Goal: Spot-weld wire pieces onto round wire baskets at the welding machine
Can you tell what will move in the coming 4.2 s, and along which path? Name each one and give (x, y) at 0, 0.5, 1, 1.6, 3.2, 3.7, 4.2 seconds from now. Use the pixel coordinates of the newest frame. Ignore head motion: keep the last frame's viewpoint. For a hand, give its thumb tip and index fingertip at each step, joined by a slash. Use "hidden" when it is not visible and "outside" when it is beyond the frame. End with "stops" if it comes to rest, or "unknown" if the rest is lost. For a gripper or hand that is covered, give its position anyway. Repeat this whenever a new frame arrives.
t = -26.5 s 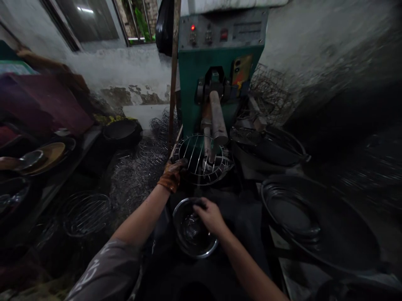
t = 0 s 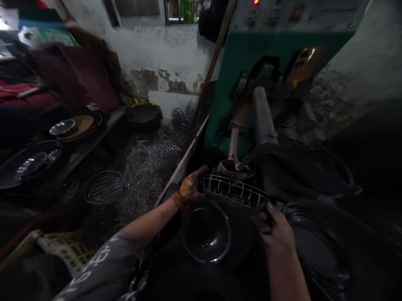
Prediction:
round wire basket: (234, 191) (230, 188) (231, 178) (233, 177) (230, 172) stops
left hand: (211, 194)/(206, 168) (208, 192)/(208, 169) (211, 182)/(212, 163) (215, 179)/(214, 162) (210, 178)/(206, 162) (207, 175)/(208, 162) unknown
right hand: (265, 202)/(262, 208) (260, 197)/(259, 203) (253, 180)/(258, 188) (254, 178)/(260, 188) (242, 183)/(241, 186) (238, 178)/(236, 180) (243, 178)/(241, 180)

